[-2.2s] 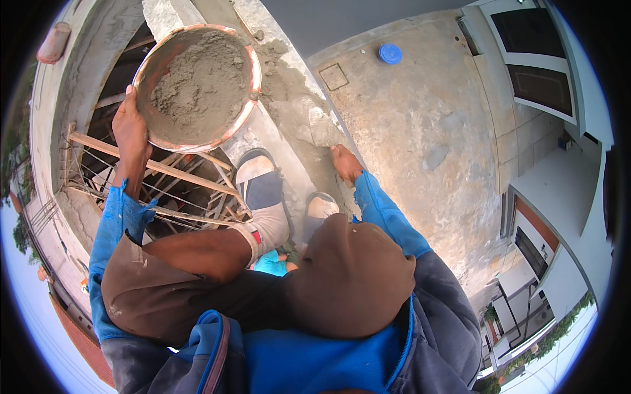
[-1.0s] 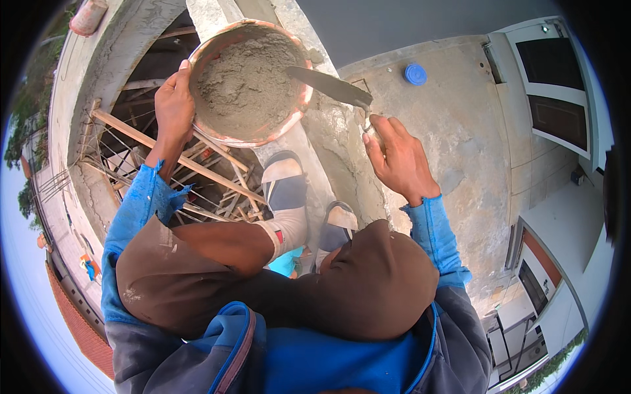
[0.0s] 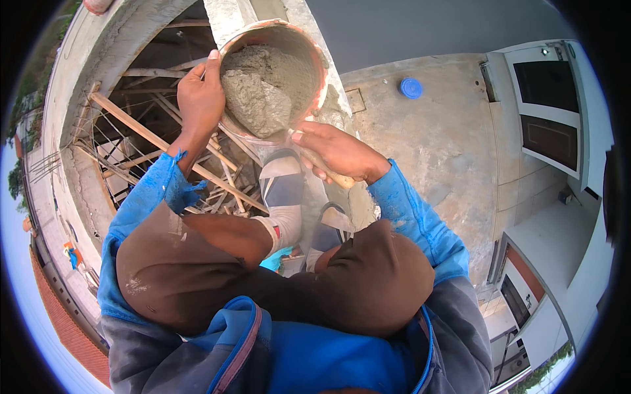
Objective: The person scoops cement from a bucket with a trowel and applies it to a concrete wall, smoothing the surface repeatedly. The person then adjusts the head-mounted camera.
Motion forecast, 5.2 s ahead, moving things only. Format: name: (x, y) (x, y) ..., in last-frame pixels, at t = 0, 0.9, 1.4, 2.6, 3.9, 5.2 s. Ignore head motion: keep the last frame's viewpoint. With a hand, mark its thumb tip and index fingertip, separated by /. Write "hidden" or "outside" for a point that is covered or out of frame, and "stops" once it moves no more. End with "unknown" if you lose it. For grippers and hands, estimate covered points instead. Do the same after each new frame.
orange bucket of cement: (271, 81) (248, 83) stops
metal trowel with wooden handle: (278, 123) (341, 104) (346, 141) (345, 87) (365, 229) (337, 143)
left hand: (215, 55)/(226, 66) (185, 69)/(199, 72) stops
right hand: (299, 137)/(294, 147) (349, 118)/(353, 122) (351, 153)/(347, 164) (347, 109)/(354, 109) (378, 237)/(380, 241) (356, 148)/(358, 151)

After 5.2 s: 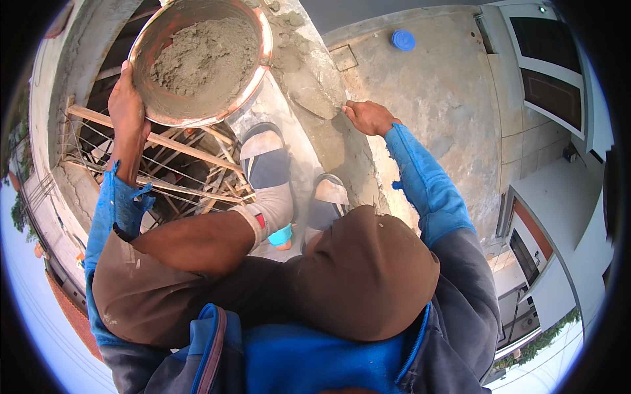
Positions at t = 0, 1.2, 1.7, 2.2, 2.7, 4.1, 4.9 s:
metal trowel with wooden handle: (323, 105) (341, 130) (344, 105) (363, 146) (354, 126) (349, 152) (350, 127)
right hand: (345, 109)/(348, 111) (357, 127)/(362, 122) (359, 115)/(360, 117) (373, 162)/(369, 170) (364, 136)/(363, 148) (367, 146)/(368, 139) (368, 130)/(372, 139)

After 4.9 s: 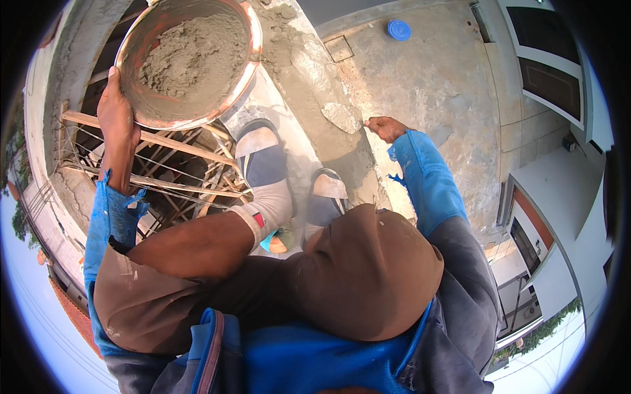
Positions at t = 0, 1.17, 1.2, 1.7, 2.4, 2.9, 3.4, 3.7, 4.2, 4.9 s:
orange bucket of cement: (188, 61) (185, 62) (185, 62) (186, 58) (187, 59) (187, 58) (195, 54) stops
metal trowel with wooden handle: (347, 119) (362, 134) (364, 139) (376, 129) (356, 83) (369, 137) (387, 99) (288, 23) (227, 83) (364, 108)
left hand: (113, 70)/(133, 66) (112, 71)/(129, 67) (113, 71)/(129, 66) (113, 68)/(131, 63) (114, 68)/(132, 65) (113, 69)/(133, 65) (120, 61)/(139, 58) (124, 61)/(145, 58) (132, 53)/(150, 57) (122, 59)/(139, 58)
right hand: (365, 122)/(370, 131) (373, 141)/(375, 146) (375, 146)/(377, 151) (384, 145)/(386, 150) (369, 97)/(373, 102) (380, 148)/(384, 154) (396, 130)/(399, 123) (346, 64)/(347, 49) (266, 84)/(275, 71) (360, 135)/(367, 130)

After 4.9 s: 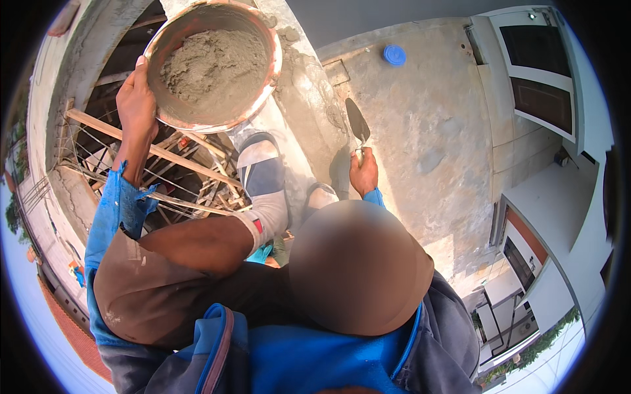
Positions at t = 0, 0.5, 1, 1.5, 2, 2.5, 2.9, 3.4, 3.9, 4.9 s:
orange bucket of cement: (213, 66) (213, 65) (208, 66) (207, 66) (205, 67) (201, 67) (205, 67) (210, 68) (214, 65) (197, 32)
metal trowel with wooden handle: (359, 128) (343, 124) (364, 188) (328, 109) (359, 167) (379, 212) (352, 131) (301, 30) (266, 18) (195, 30)
left hand: (143, 60)/(158, 63) (143, 59)/(158, 62) (139, 62)/(155, 63) (137, 63)/(152, 64) (136, 65)/(152, 67) (135, 64)/(148, 65) (136, 64)/(153, 65) (139, 70)/(159, 70) (147, 62)/(166, 65) (131, 37)/(149, 35)
right hand: (355, 154)/(361, 149) (353, 142)/(356, 144) (367, 200)/(364, 201) (329, 122)/(322, 127) (361, 180)/(357, 185) (381, 218)/(376, 224) (363, 140)/(357, 149) (314, 59)/(323, 47) (320, 53)/(322, 34) (243, 37)/(242, 23)

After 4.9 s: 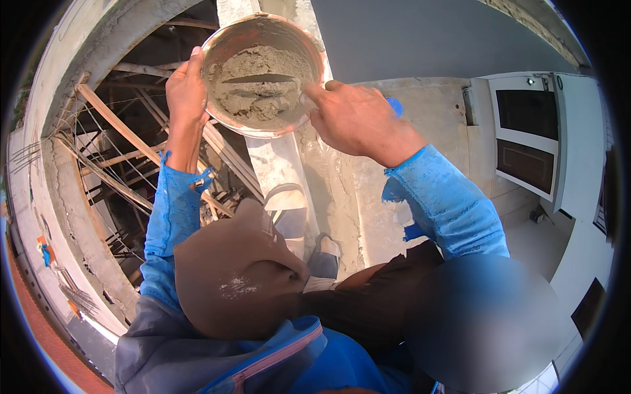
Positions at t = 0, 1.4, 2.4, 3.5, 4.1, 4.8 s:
orange bucket of cement: (263, 75) (228, 8) (239, 19) (236, 23) (235, 30) (231, 38)
metal trowel with wooden handle: (276, 81) (243, 42) (246, 38) (325, 101) (315, 121) (335, 157)
left hand: (198, 50)/(214, 55) (188, 6)/(202, 20) outside/(202, 5) (179, 8)/(188, 14) (174, 13)/(185, 18) (173, 13)/(183, 18)
right hand: (321, 110)/(319, 92) (252, 60)/(263, 59) (249, 35)/(248, 45) (322, 126)/(330, 126) (328, 124)/(334, 132) (355, 161)/(361, 158)

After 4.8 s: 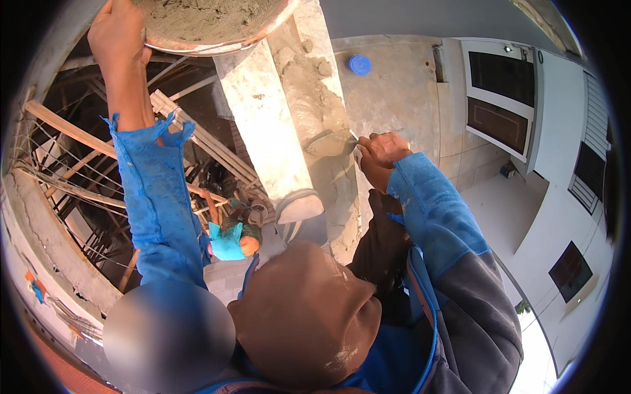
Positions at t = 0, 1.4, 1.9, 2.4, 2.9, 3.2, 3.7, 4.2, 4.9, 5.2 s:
orange bucket of cement: (215, 8) (212, 21) (210, 9) outside outside outside outside outside (195, 11) (195, 6)
metal trowel with wooden handle: (337, 144) (316, 91) (315, 148) (336, 175) outside (279, 8) (238, 39) (344, 26) (291, 37) (303, 85)
left hand: outside outside outside outside outside outside outside (110, 14)/(130, 9) (107, 22)/(122, 16) (108, 19)/(123, 14)
right hand: (362, 150)/(364, 144) (332, 100)/(333, 113) (328, 159)/(329, 163) (337, 190)/(337, 195) (364, 15)/(371, 9) (303, 42)/(313, 37) (263, 55)/(256, 72) (333, 58)/(340, 57) (306, 43)/(312, 54) (318, 94)/(318, 101)

